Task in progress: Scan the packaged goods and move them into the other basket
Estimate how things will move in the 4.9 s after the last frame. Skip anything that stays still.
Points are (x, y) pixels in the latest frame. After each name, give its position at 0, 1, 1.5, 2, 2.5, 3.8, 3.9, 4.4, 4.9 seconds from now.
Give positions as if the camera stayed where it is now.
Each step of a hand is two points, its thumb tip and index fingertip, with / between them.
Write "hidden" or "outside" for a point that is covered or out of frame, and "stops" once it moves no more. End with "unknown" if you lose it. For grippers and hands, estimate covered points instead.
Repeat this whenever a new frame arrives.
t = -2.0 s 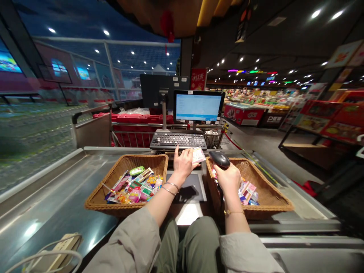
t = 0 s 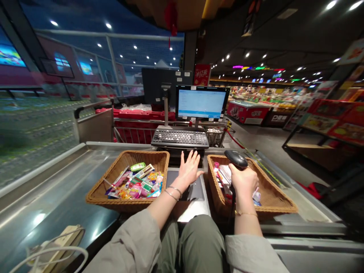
black handheld barcode scanner: (236, 159) (191, 156) (187, 159) (189, 160) (189, 161) (190, 161) (190, 161) (189, 160) (186, 159)
long green and white toothbrush pack: (139, 176) (139, 176) (139, 176) (139, 176) (142, 171) (145, 177) (146, 175) (150, 160) (166, 154)
left hand: (203, 170)/(201, 156) (152, 168)/(153, 157) (135, 183)/(144, 175) (134, 184)/(141, 182) (135, 183)/(136, 182) (140, 179)/(143, 176) (140, 177)/(142, 176) (146, 164)/(148, 161) (162, 160)/(163, 156)
right hand: (230, 164)/(235, 167) (187, 161)/(193, 161) (184, 164)/(189, 165) (185, 165)/(191, 165) (185, 165)/(191, 165) (187, 165)/(192, 165) (187, 166)/(193, 166) (186, 164)/(191, 164) (186, 165)/(189, 162)

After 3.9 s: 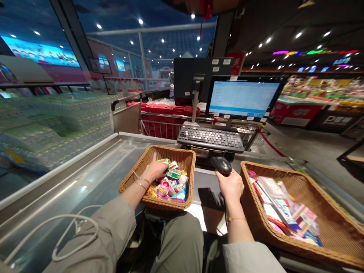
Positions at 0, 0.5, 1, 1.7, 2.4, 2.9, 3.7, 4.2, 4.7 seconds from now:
black handheld barcode scanner: (221, 165) (220, 164) (217, 163) (217, 168) (217, 168) (234, 165) (285, 172) (339, 186) outside
long green and white toothbrush pack: (172, 174) (178, 158) (196, 155) (206, 156) (206, 157) (213, 156) (246, 166) (273, 178) (301, 206)
left hand: (165, 173)/(166, 172) (172, 161)/(173, 159) (189, 159)/(189, 156) (199, 161)/(200, 157) (199, 161)/(200, 156) (205, 160)/(207, 157) (236, 170)/(236, 166) (261, 180)/(260, 177) (299, 200)/(289, 181)
right hand: (218, 170)/(223, 171) (217, 169)/(222, 170) (218, 171)/(220, 167) (217, 175)/(219, 170) (218, 175)/(220, 172) (231, 173)/(236, 171) (275, 177)/(279, 182) (320, 186)/(327, 198) (351, 201)/(359, 216)

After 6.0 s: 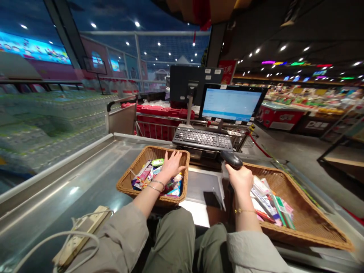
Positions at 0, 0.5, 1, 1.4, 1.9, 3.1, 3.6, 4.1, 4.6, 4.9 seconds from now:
black handheld barcode scanner: (231, 159) (215, 159) (213, 161) (214, 162) (214, 162) hidden (213, 163) stops
small lime green oval pack: (158, 162) (158, 162) (158, 162) (158, 162) (161, 162) (173, 151) (193, 154) (200, 155) stops
left hand: (185, 165)/(183, 153) (159, 161)/(160, 153) (157, 162)/(155, 158) (158, 164)/(155, 163) (158, 166)/(157, 163) (168, 153)/(171, 151) (187, 156)/(190, 153) (194, 158)/(197, 155) stops
right hand: (227, 164)/(233, 167) (211, 164)/(216, 166) stops

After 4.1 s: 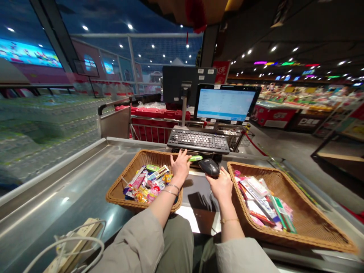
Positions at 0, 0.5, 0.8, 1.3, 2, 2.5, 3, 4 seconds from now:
black handheld barcode scanner: (209, 168) (208, 168) (208, 168) (219, 164) (257, 167) (283, 173) (288, 176) (245, 161)
small lime green oval pack: (196, 159) (195, 159) (195, 159) (199, 157) (227, 159) (245, 167) (252, 172) hidden
left hand: (190, 161)/(192, 158) (189, 161)/(192, 158) (189, 162)/(192, 158) (193, 160)/(196, 157) (219, 162)/(221, 159) (237, 169)/(240, 167) (245, 172)/(247, 165) (198, 164)/(199, 157)
right hand: (207, 174)/(210, 171) (206, 174)/(209, 172) (206, 175)/(209, 173) (216, 170)/(220, 171) (251, 172)/(255, 178) (274, 176)/(280, 186) (278, 178)/(283, 188) (238, 166)/(243, 174)

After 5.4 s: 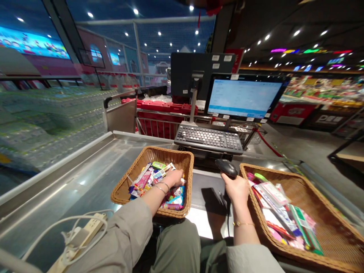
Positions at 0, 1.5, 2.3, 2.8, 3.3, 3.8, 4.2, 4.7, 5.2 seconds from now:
black handheld barcode scanner: (226, 168) (225, 169) (222, 168) (220, 168) (218, 169) (214, 170) stops
white and blue egg-shaped candy: (181, 182) (168, 172) (174, 164) (185, 158) (196, 158) stops
left hand: (183, 184)/(182, 177) (169, 178)/(170, 168) (172, 168)/(173, 158) (184, 162)/(184, 152) (195, 161)/(194, 152) stops
right hand: (223, 172)/(227, 177) (221, 174)/(226, 178) (219, 174)/(223, 172) (218, 174)/(223, 168) (216, 174)/(219, 173) (213, 177)/(214, 175) (213, 179)/(213, 172) (212, 180)/(213, 173) (214, 180)/(215, 175)

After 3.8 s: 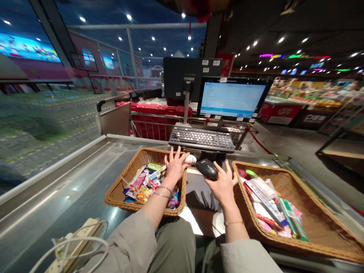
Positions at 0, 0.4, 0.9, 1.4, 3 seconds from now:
white and blue egg-shaped candy: (191, 160) (190, 160) (190, 159) (191, 160) (253, 168)
left hand: (188, 164)/(189, 154) (187, 165)/(188, 154) (188, 164)/(188, 154) (189, 164)/(188, 154) (248, 175)/(245, 161)

